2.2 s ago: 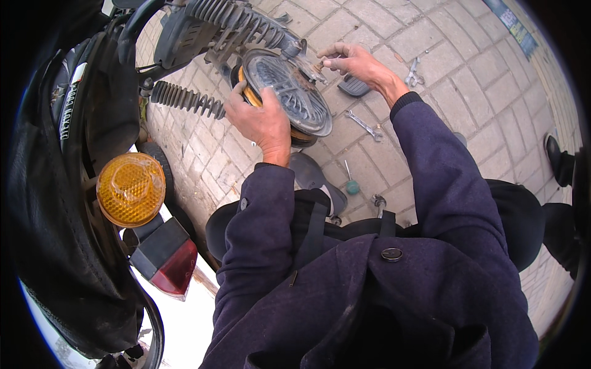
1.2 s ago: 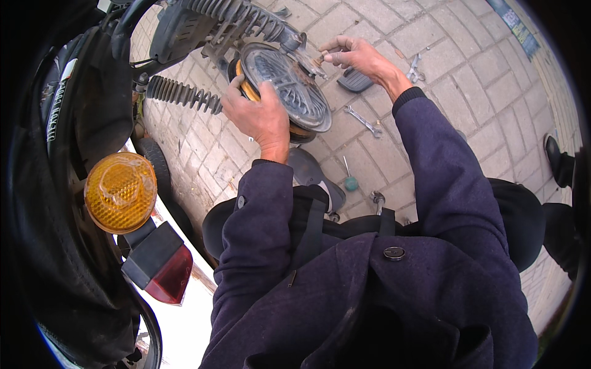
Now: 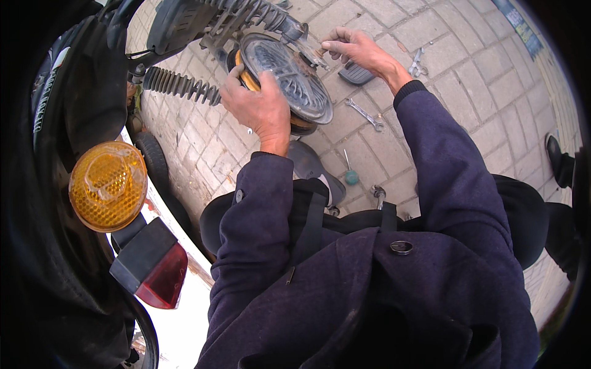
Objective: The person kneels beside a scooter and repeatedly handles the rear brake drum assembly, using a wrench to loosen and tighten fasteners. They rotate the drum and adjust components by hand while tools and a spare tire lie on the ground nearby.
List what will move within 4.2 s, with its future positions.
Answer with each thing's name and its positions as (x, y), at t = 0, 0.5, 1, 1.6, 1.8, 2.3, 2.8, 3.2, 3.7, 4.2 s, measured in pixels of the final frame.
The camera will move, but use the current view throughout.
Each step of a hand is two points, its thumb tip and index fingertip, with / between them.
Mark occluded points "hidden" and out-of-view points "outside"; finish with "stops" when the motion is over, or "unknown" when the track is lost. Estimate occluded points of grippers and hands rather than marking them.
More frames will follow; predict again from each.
small rusty axle nut: (324, 49) (323, 50) (323, 50) (329, 46) (328, 46) (326, 46) (326, 46) (339, 42) (344, 43) (351, 33)
right hand: (322, 46)/(323, 48) (321, 44)/(326, 50) (318, 43)/(329, 47) (335, 45)/(327, 43) (331, 45)/(324, 43) (330, 46)/(323, 43) (328, 49)/(322, 45) (342, 42)/(333, 39) (355, 41)/(335, 37) (356, 27)/(341, 30)

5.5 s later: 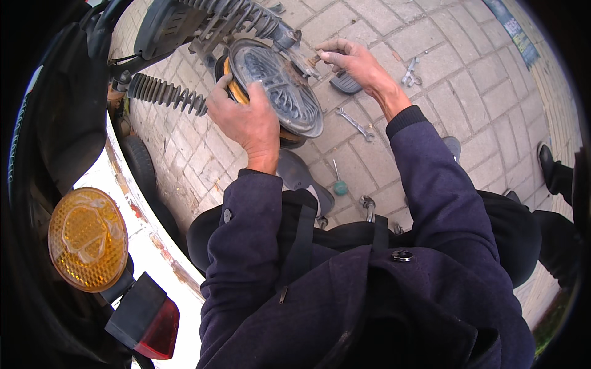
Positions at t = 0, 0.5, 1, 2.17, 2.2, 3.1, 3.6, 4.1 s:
right hand: (321, 54)/(319, 50) (319, 57)/(318, 51) (320, 55)/(321, 52) (320, 57)/(319, 50) (320, 56)/(320, 50) (313, 47)/(319, 52) (320, 51)/(327, 61) (321, 50)/(325, 54)

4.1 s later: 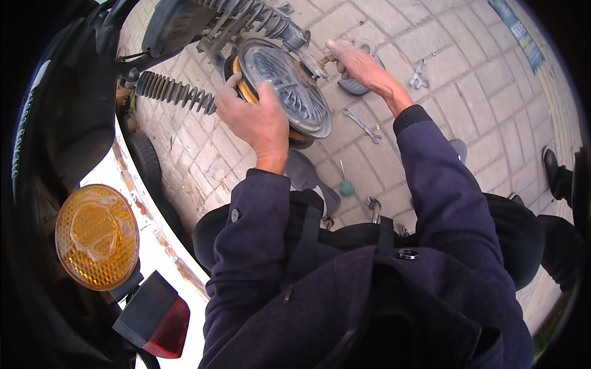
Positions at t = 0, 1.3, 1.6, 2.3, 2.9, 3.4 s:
right hand: (330, 51)/(333, 54) (320, 54)/(339, 66) (319, 55)/(337, 63) (322, 60)/(332, 65) (319, 50)/(340, 65) (324, 53)/(337, 59)

